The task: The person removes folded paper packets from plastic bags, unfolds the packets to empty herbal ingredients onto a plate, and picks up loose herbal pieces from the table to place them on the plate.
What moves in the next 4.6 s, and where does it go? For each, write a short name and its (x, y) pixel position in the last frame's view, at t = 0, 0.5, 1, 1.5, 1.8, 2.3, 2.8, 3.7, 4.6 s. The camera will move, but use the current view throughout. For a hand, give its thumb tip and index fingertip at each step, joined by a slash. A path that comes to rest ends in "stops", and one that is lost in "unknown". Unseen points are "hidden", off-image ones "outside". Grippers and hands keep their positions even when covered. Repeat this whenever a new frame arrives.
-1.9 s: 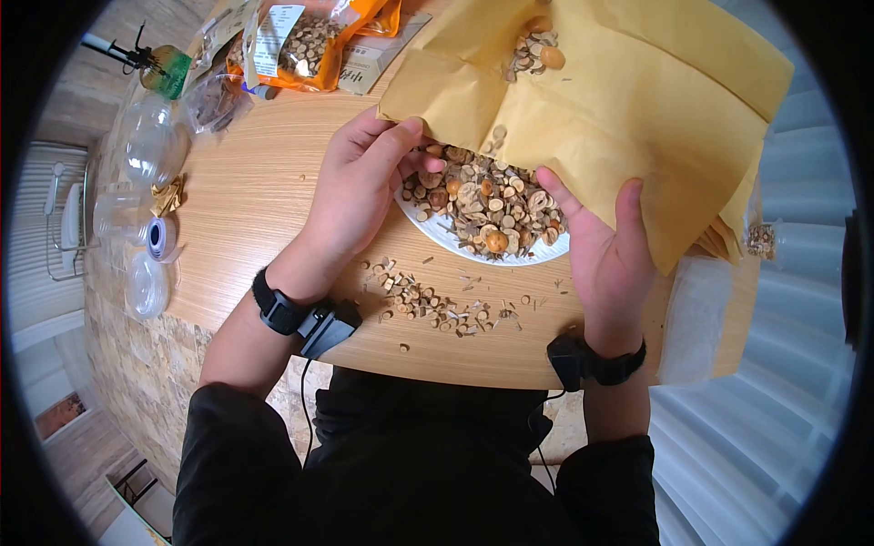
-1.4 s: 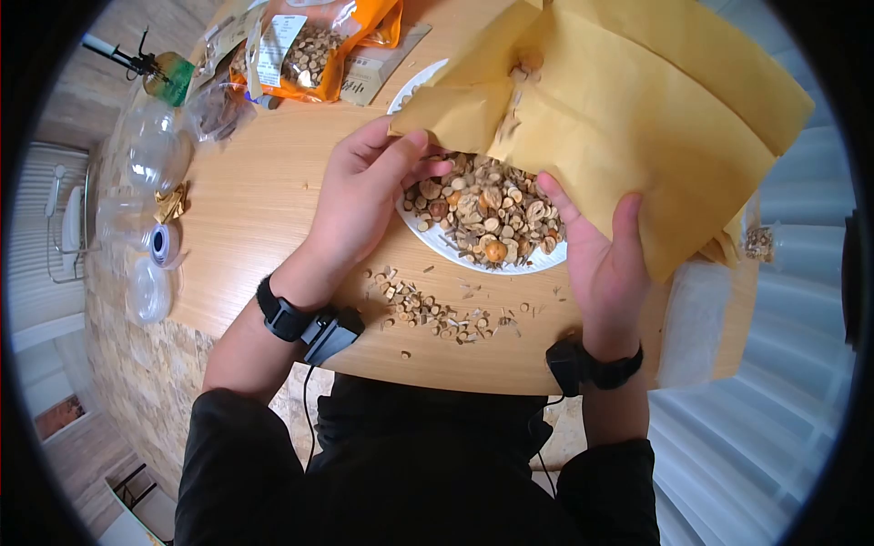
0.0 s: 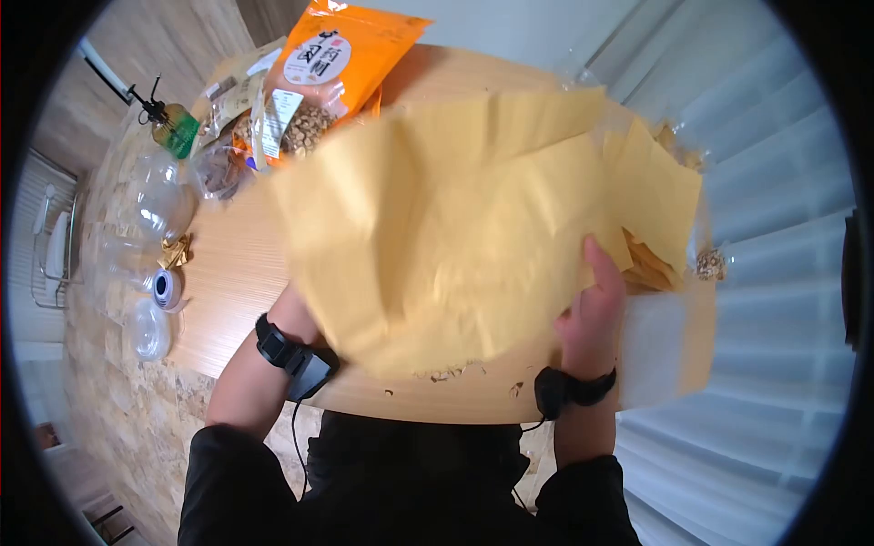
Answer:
yellow paper sheet: (444, 225) (476, 311) (492, 308) (662, 264) (667, 201) (652, 209) stops
white plate of dried herbs: (457, 226) (457, 226) (457, 226) (457, 226) (457, 226) (457, 226) (457, 226) (475, 234) (475, 242)
left hand: (324, 194)/(387, 194) (411, 290)/(442, 273) (410, 253)/(454, 269) (363, 225)/(375, 267) (342, 213)/(343, 258) (285, 171)/(290, 202) (304, 171)/(306, 204) (493, 333)/(522, 301) (378, 285)/(394, 261)
right hand: (592, 254)/(563, 234) (565, 291)/(561, 264) (545, 380)/(554, 353) (737, 265)/(743, 242) (715, 217)/(712, 203) (684, 210)/(683, 202) (529, 286)/(525, 274) (537, 287)/(522, 262) (552, 270)/(532, 249)

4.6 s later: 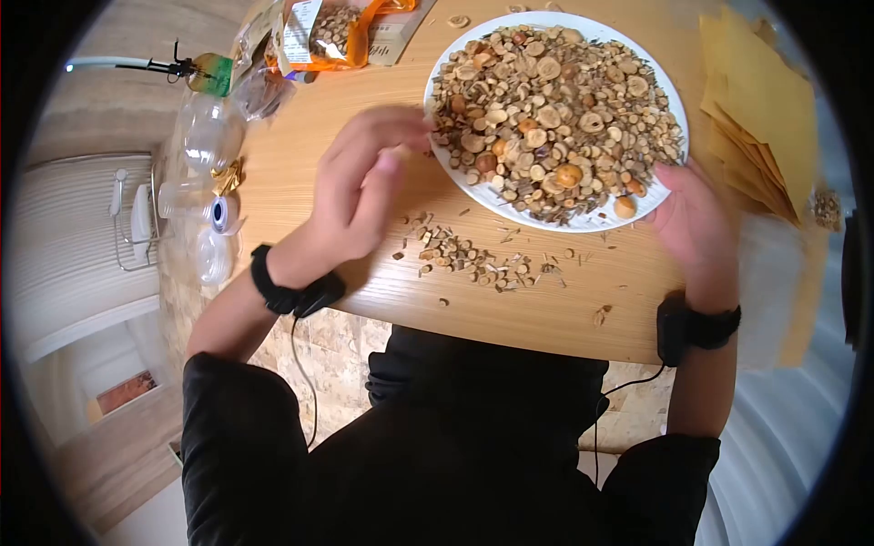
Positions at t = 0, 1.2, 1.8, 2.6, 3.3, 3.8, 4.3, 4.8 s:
white plate of dried herbs: (556, 120) (594, 97) (593, 96) (575, 101) (627, 63) (627, 74) (621, 79) (579, 116)
handful of dried herb pieces: (475, 259) (557, 258) (561, 162) hidden hidden hidden hidden hidden
left hand: (404, 170)/(428, 139) (562, 289)/(574, 270) (594, 222)/(574, 198) outside/(472, 1) (524, 231)/(553, 159) (527, 241)/(542, 223) (548, 179)/(535, 153) (602, 69)/(601, 57)
right hand: (661, 164)/(634, 134) (699, 149)/(675, 128) (689, 152)/(659, 134) (680, 156)/(652, 134) (714, 140)/(699, 117) (713, 143)/(699, 131) (706, 142)/(694, 125) (687, 154)/(654, 129)

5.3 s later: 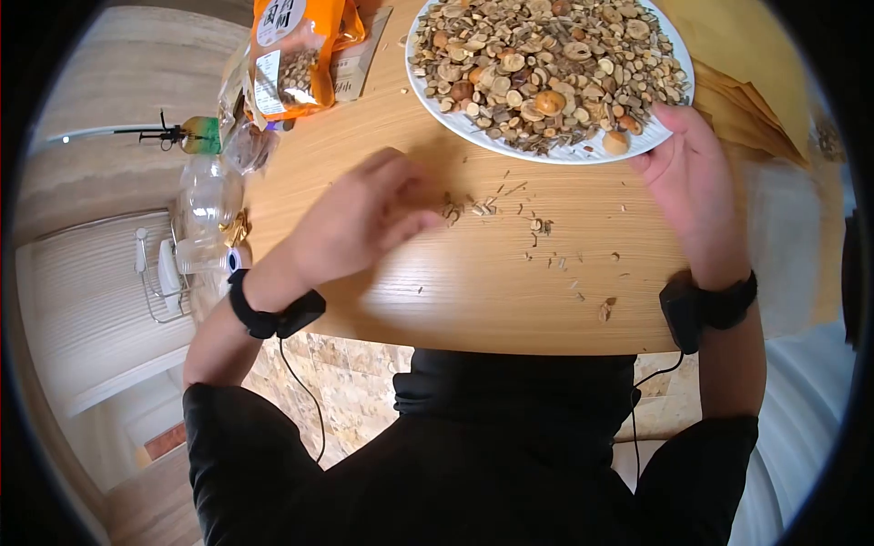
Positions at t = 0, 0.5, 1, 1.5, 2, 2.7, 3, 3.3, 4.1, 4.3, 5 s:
white plate of dried herbs: (549, 66) (545, 71) (547, 72) (533, 91) (549, 63) (543, 74) (545, 74) (548, 71) (553, 64) (550, 72) (556, 78)
left hand: (427, 208)/(419, 176) (451, 216)/(454, 202) (431, 215)/(437, 204) (441, 81)/(446, 65) (416, 221)/(435, 182) (482, 223)/(497, 207) (489, 220)/(493, 213) (463, 214)/(468, 202) (450, 205)/(463, 176) (481, 202)/(495, 182) (544, 248)/(550, 220)
right hand: (661, 106)/(632, 75) (666, 109)/(632, 79) (661, 106)/(632, 80) (655, 117)/(618, 86) (667, 108)/(634, 75) (665, 105)/(632, 77) (664, 107)/(629, 78) (665, 105)/(636, 77) (675, 108)/(643, 73) (673, 105)/(641, 72) (667, 98)/(649, 82)

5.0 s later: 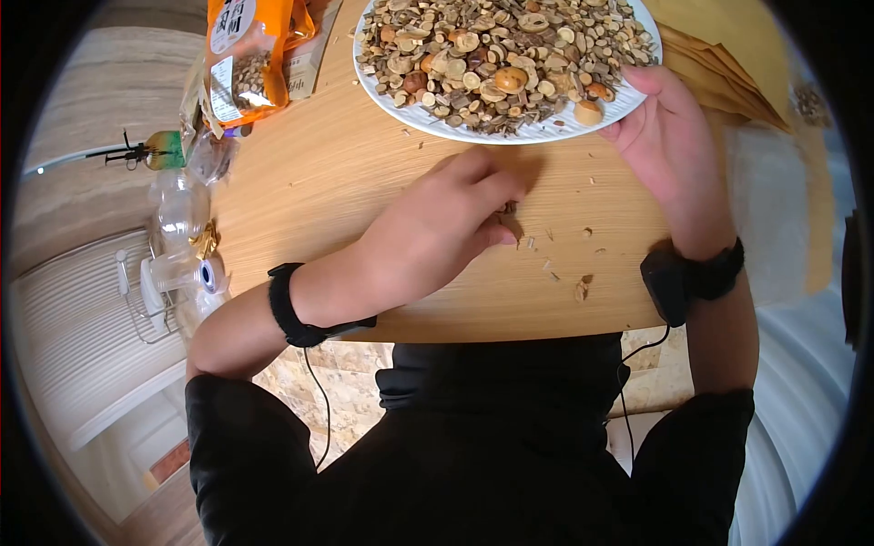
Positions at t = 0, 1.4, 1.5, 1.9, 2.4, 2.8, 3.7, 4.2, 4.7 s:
white plate of dried herbs: (507, 51) (505, 58) (505, 58) (505, 61) (514, 61) (503, 59) (504, 72) stops
left hand: (508, 229)/(512, 199) (469, 256)/(491, 215) (482, 240)/(497, 206) (482, 221)/(494, 213) (445, 101)/(446, 101) (436, 186)/(437, 165) (424, 77)/(439, 56) (540, 285)/(546, 234) (552, 274)/(566, 260)
right hand: (628, 61)/(608, 46) (624, 65)/(602, 54) (625, 63)/(604, 52) (623, 66)/(602, 57) (622, 66)/(604, 59) (624, 71)/(594, 50) (619, 71)/(596, 65) (625, 75)/(584, 49) (623, 71)/(585, 50)

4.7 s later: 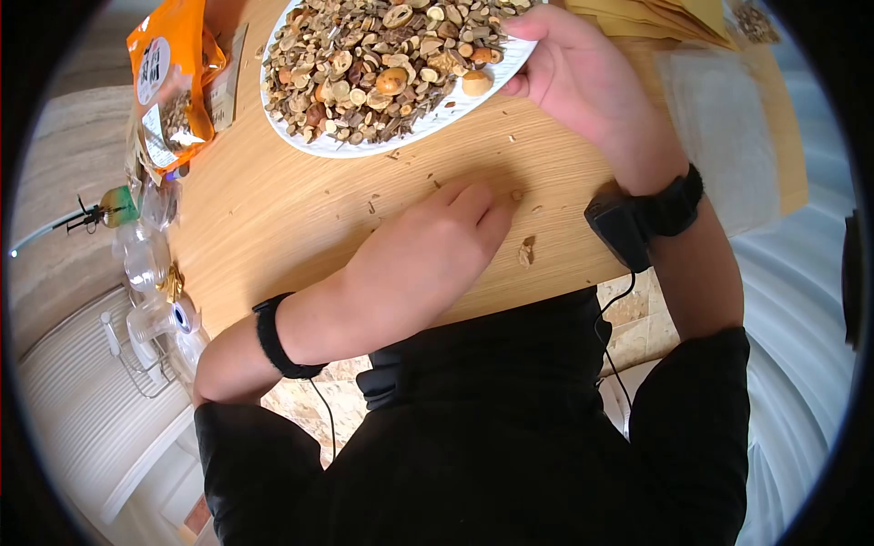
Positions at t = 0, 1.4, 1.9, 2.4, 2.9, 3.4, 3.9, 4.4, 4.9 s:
oblong tan herb piece: (527, 251) (527, 251) (531, 234) (534, 215) (541, 244) (489, 203) (476, 184) hidden hidden
left hand: (482, 244)/(494, 227) (389, 156)/(406, 150) (516, 279)/(531, 242) (510, 235)/(524, 217) (529, 254)/(536, 229) (469, 192)/(500, 211) (446, 182)/(482, 185) (333, 56)/(327, 25) (539, 214)/(529, 183)
right hand: (511, 20)/(469, 11) (510, 25)/(466, 19) (509, 22)/(465, 15) (502, 24)/(469, 23) (504, 26)/(464, 23) (505, 24)/(465, 16) (499, 20)/(479, 27) (498, 22)/(482, 31) (513, 24)/(479, 22)

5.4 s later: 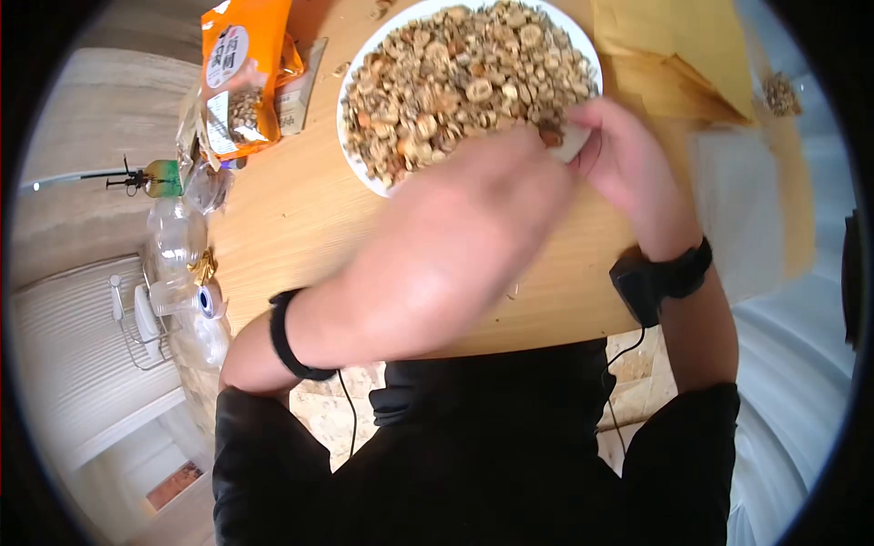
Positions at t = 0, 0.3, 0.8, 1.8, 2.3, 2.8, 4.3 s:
white plate of dried herbs: (468, 98) (443, 149) (369, 224) (345, 212) (337, 213) stops
left hand: (510, 215)/(531, 203) (301, 154)/(292, 115) (271, 181)/(302, 170) (260, 188)/(297, 173) (261, 192)/(295, 168) stops
right hand: (568, 105)/(554, 106) (560, 147)/(532, 124) (469, 192)/(457, 189) (419, 126)/(424, 102) (441, 74)/(441, 59) (441, 45)/(425, 13) (422, 55)/(423, 50)

